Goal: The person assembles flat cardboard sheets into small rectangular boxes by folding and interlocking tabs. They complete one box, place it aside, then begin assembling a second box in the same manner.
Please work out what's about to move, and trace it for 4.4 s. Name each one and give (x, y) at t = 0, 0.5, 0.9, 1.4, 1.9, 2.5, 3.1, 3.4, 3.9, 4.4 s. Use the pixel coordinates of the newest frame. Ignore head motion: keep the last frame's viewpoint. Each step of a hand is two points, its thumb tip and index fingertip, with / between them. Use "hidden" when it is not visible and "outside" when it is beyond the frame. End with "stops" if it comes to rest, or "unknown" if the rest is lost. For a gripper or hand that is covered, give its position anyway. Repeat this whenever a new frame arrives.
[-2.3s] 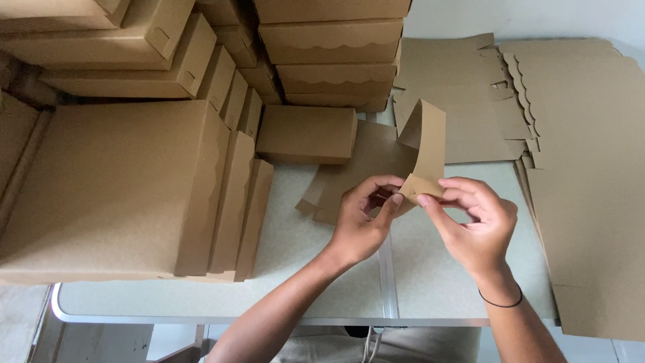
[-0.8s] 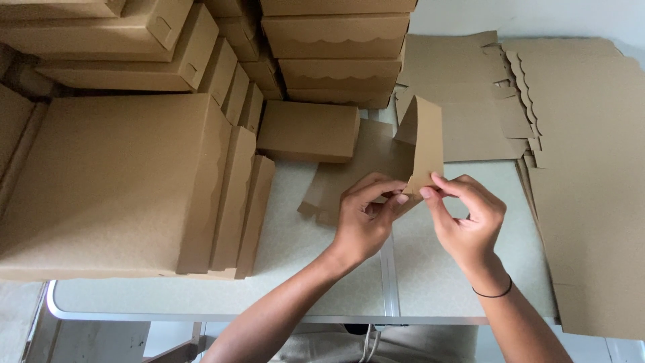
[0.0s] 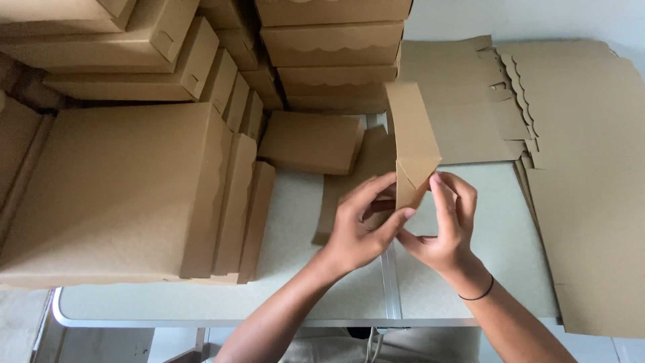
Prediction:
small brown cardboard box with hinged lid: (401, 166) (389, 170) (395, 170) (389, 160) (391, 157) (389, 160) (395, 154) (415, 156) (434, 141) (446, 159)
left hand: (411, 208)/(403, 171) (385, 190)/(372, 159) (384, 194)/(376, 176) (394, 193)/(392, 186) (394, 194)/(391, 186) (400, 198)/(395, 193) (397, 212)/(397, 180) (402, 244)/(410, 184) (387, 191)/(382, 184) (387, 186)/(387, 179)
right hand: (406, 203)/(435, 173) (398, 220)/(411, 195) (403, 230)/(406, 217) (426, 195)/(431, 201) (422, 196)/(427, 195) (420, 194)/(423, 194) (396, 219)/(401, 212) (430, 190)/(440, 191) (437, 181)/(474, 152) (421, 196)/(427, 192)

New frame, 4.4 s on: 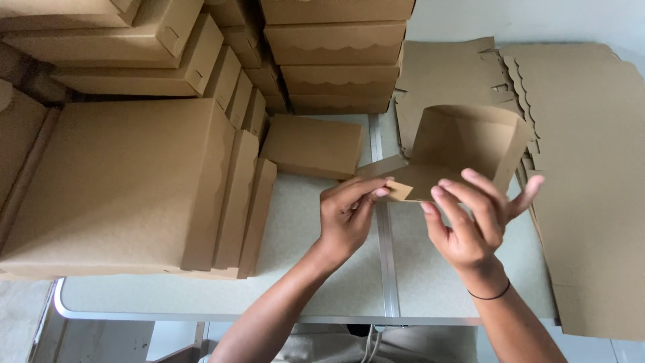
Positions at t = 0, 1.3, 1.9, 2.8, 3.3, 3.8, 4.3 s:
small brown cardboard box with hinged lid: (451, 161) (443, 166) (442, 165) (437, 170) (438, 168) (433, 177) (440, 187)
left hand: (392, 187)/(392, 179) (387, 209)/(402, 205) (387, 212)/(402, 206) (387, 213)/(400, 210) (385, 215)/(400, 212) (388, 222)/(396, 225) (395, 240)/(411, 248)
right hand: (426, 197)/(432, 194) (405, 209)/(398, 218) (406, 211)/(398, 220) (409, 211)/(396, 220) (404, 211)/(392, 223) (400, 223)/(397, 237) (411, 257)/(411, 273)

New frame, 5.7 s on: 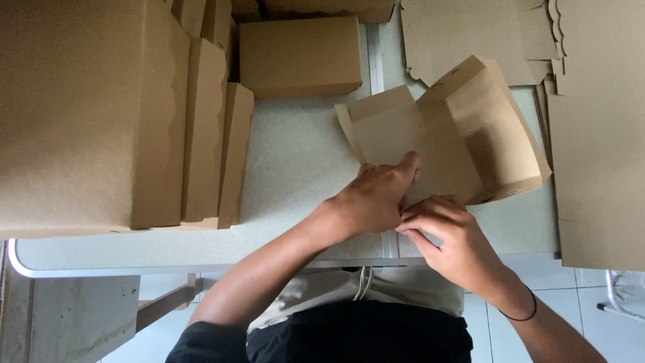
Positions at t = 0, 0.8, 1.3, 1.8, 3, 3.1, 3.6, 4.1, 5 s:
small brown cardboard box with hinged lid: (445, 141) (447, 140) (450, 140) (489, 130) (412, 50) (411, 51) (400, 62) (396, 57) (389, 79)
left hand: (398, 207)/(419, 186) (399, 210)/(414, 189) (400, 173)/(420, 167) (416, 157)/(409, 170) (412, 122)/(406, 114) (414, 124)/(408, 119) (415, 126)/(415, 130) (409, 121)/(415, 123) (406, 142)/(404, 152)
right hand: (404, 225)/(400, 228) (413, 225)/(407, 230) (417, 225)/(409, 226) (621, 137)/(620, 128) (437, 126)/(438, 128) (433, 127)/(437, 130) (425, 125)/(429, 133) (420, 117)/(419, 126) (412, 152)/(425, 157)

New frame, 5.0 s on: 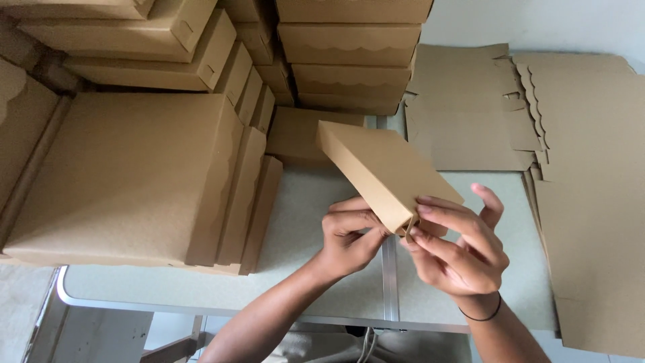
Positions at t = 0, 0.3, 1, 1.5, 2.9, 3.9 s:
small brown cardboard box with hinged lid: (388, 176) (361, 184) (357, 158) (360, 164) (414, 244) (383, 278)
left hand: (401, 225)/(400, 233) (417, 196)/(431, 203) (426, 126)/(437, 125) (427, 129)/(433, 130) (346, 232)/(377, 207) (344, 310)/(335, 268)
right hand: (404, 234)/(416, 239) (438, 198)/(455, 163) (450, 126)/(444, 89) (447, 130)/(443, 87) (487, 220)/(486, 191) (427, 334)/(437, 308)

